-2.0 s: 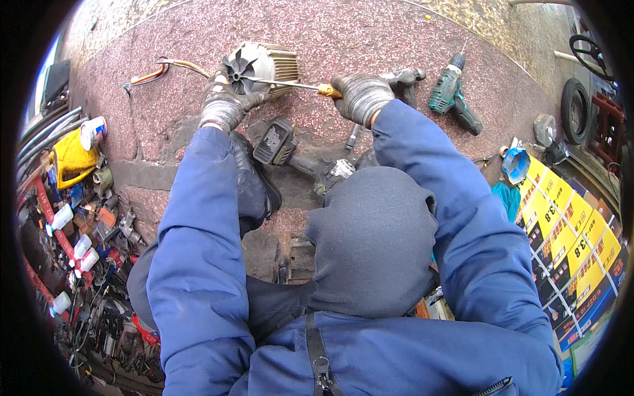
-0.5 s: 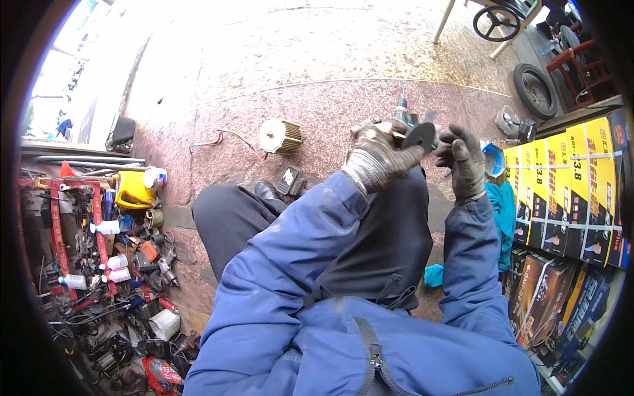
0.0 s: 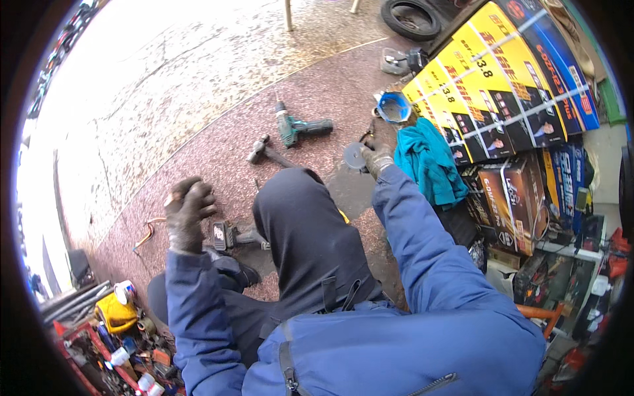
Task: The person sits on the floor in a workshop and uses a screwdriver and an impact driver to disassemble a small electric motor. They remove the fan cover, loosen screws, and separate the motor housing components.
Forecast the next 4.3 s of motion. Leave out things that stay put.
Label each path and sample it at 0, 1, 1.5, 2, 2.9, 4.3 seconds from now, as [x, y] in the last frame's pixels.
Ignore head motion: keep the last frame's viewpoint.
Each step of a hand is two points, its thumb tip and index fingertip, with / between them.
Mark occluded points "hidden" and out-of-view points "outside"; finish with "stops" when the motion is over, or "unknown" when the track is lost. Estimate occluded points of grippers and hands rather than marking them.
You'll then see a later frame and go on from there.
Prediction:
long metal socket bit: [258, 185] [258, 185] [258, 185] [260, 191] [164, 184] [118, 264]
black cordless impact driver: [238, 237] [238, 237] [238, 237] [238, 237] [238, 237] [251, 237]
left hand: [200, 186]/[200, 179] [128, 223]/[132, 214] [109, 266]/[113, 250] [114, 300]/[115, 284] [114, 261]/[116, 250] [96, 256]/[102, 243]
right hand: [360, 148]/[363, 147] [353, 201]/[353, 198] [300, 182]/[299, 176] [268, 207]/[268, 200] [156, 195]/[159, 187] [257, 230]/[253, 237]

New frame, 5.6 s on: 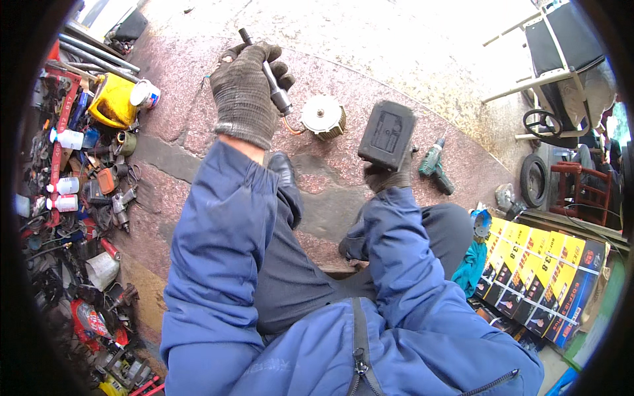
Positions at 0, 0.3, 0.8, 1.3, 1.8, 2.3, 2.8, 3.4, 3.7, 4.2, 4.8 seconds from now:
finned electric motor with wires: [323, 117] [323, 117] [323, 117] [323, 117] [323, 117] [323, 117] [323, 117] [333, 125] [337, 126] [329, 125] [329, 125]
long metal socket bit: [266, 71] [256, 77] [238, 79] [246, 74] [295, 87] [354, 131] [360, 125] [353, 142] [369, 149] stops
black cordless impact driver: [386, 147] [436, 139] [390, 156] [352, 140] [374, 139] [402, 139] [399, 129] [386, 159] [409, 164] stops
left hand: [262, 44]/[261, 46] [246, 42]/[247, 45] [216, 52]/[224, 52] [224, 52]/[236, 51] [279, 69]/[292, 67] [354, 124]/[365, 120] [345, 126]/[353, 127] [335, 140]/[324, 148] [341, 143]/[338, 150] [363, 143]/[368, 140] [362, 140]/[371, 138]
right hand: [406, 142]/[382, 136] [451, 134]/[431, 121] [374, 143]/[374, 138] [329, 143]/[327, 125] [354, 154]/[342, 126] [400, 157]/[389, 138] [398, 140]/[388, 131] [388, 164]/[385, 154] [404, 168]/[400, 164] [403, 170]/[397, 165] [411, 156]/[403, 150]

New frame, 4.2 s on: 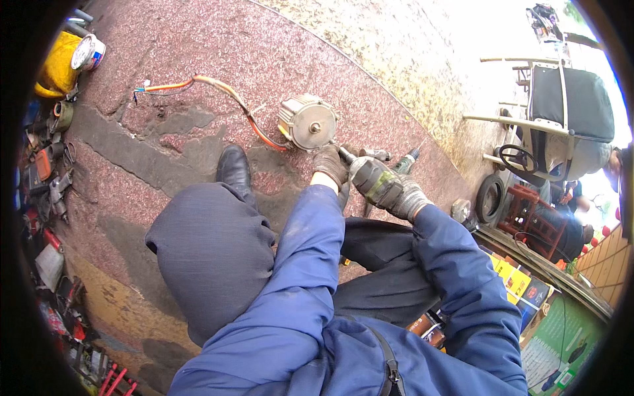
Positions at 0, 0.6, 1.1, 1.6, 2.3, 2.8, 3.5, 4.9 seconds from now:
long metal socket bit: [343, 151] [345, 151] [356, 151] [315, 157] [304, 148] [306, 150] [308, 151] [285, 135]
black cordless impact driver: [381, 184] [388, 185] [394, 182] [361, 189] [348, 179] [323, 156] [340, 180] [325, 156]
left hand: [336, 145]/[342, 143] [336, 142]/[346, 142] [341, 139]/[355, 143] [302, 150]/[317, 148] [301, 143]/[311, 140] [307, 140]/[317, 138] [313, 146]/[321, 146] [282, 127]/[293, 122]
right hand: [374, 184]/[367, 176] [388, 174]/[382, 166] [386, 187]/[377, 180] [365, 199]/[363, 179] [354, 189]/[352, 171] [341, 166]/[336, 146] [346, 193]/[347, 172] [328, 173]/[330, 150]

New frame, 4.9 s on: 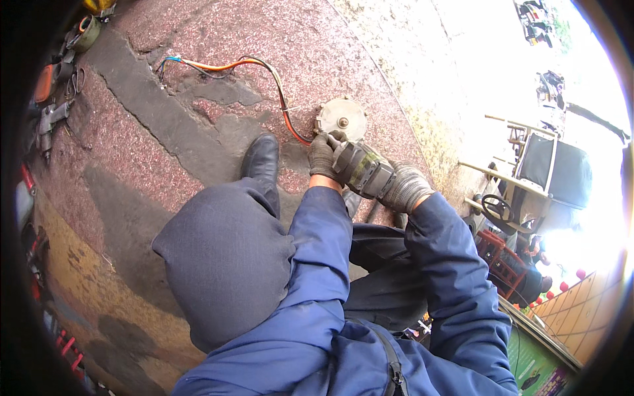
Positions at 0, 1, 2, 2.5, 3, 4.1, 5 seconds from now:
long metal socket bit: [333, 142] hidden hidden [334, 113] hidden hidden hidden
black cordless impact driver: [369, 172] [352, 150] [368, 149] [376, 137] [354, 109] [397, 134] [390, 111]
left hand: [326, 133]/[339, 132] [322, 131]/[332, 129] [334, 125]/[342, 122] [324, 109]/[339, 107] [319, 106]/[332, 101] [344, 106]/[354, 105] [346, 95]/[358, 96]
right hand: [371, 188]/[372, 168] [370, 166]/[368, 152] [370, 170]/[367, 157] [373, 155]/[367, 146] [371, 123]/[370, 117] [391, 147]/[381, 133] [406, 122]/[402, 111]

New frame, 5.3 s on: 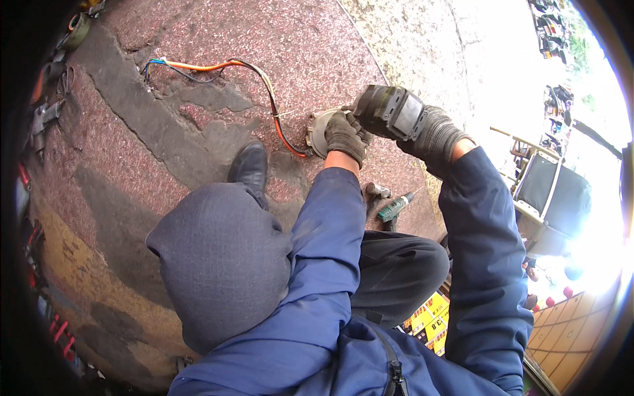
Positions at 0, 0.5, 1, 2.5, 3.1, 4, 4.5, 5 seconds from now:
finned electric motor with wires: [322, 131] [322, 131] [322, 131] [322, 131] [322, 131] [339, 142] [341, 146] [347, 148]
long metal socket bit: hidden [353, 116] [367, 124] [379, 144] [368, 133] [379, 147] [365, 159] [370, 154]
black cordless impact driver: [394, 115] [400, 129] [416, 151] [424, 191] [415, 148] [433, 166] [402, 200] [407, 199]
left hand: [339, 109]/[352, 109] [344, 104]/[353, 108] [358, 114]/[368, 118] [373, 137]/[384, 143] [352, 135]/[366, 135] [351, 149]/[361, 153] stops
right hand: [399, 140]/[399, 131] [394, 155]/[393, 137] [400, 176]/[399, 141] [413, 204]/[411, 182] [416, 174]/[416, 158] [421, 184]/[418, 181] [399, 214]/[398, 203] [399, 208]/[394, 194]

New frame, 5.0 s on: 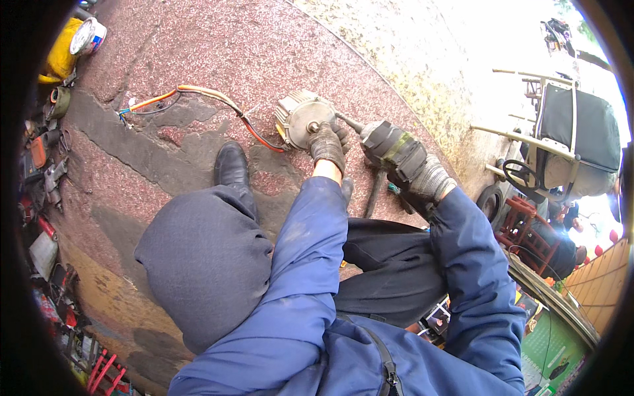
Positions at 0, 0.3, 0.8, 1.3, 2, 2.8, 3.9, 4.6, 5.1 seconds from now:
finned electric motor with wires: [304, 119] [310, 124] [310, 124] [310, 124] [310, 124] [310, 124] [310, 124] [287, 114] [305, 118]
long metal socket bit: [350, 122] [356, 129] [359, 129] hidden hidden [384, 193] hidden hidden hidden
black cordless impact driver: [399, 158] [401, 165] [405, 173] [388, 174] [411, 177] [404, 220] hidden hidden hidden
left hand: [327, 121]/[338, 126] [349, 114]/[360, 118] [348, 117]/[363, 118] [344, 118]/[338, 119] [372, 134]/[364, 135] [371, 172]/[368, 177] [348, 39]/[336, 41] [267, 140]/[269, 119] [291, 127]/[283, 115]
right hand: [391, 170]/[382, 157] [390, 185]/[382, 167] [395, 196]/[393, 172] [393, 195]/[393, 179] [402, 210]/[401, 184] [387, 230]/[392, 218] [398, 178]/[398, 167] [321, 110]/[317, 106] [352, 153]/[349, 155]

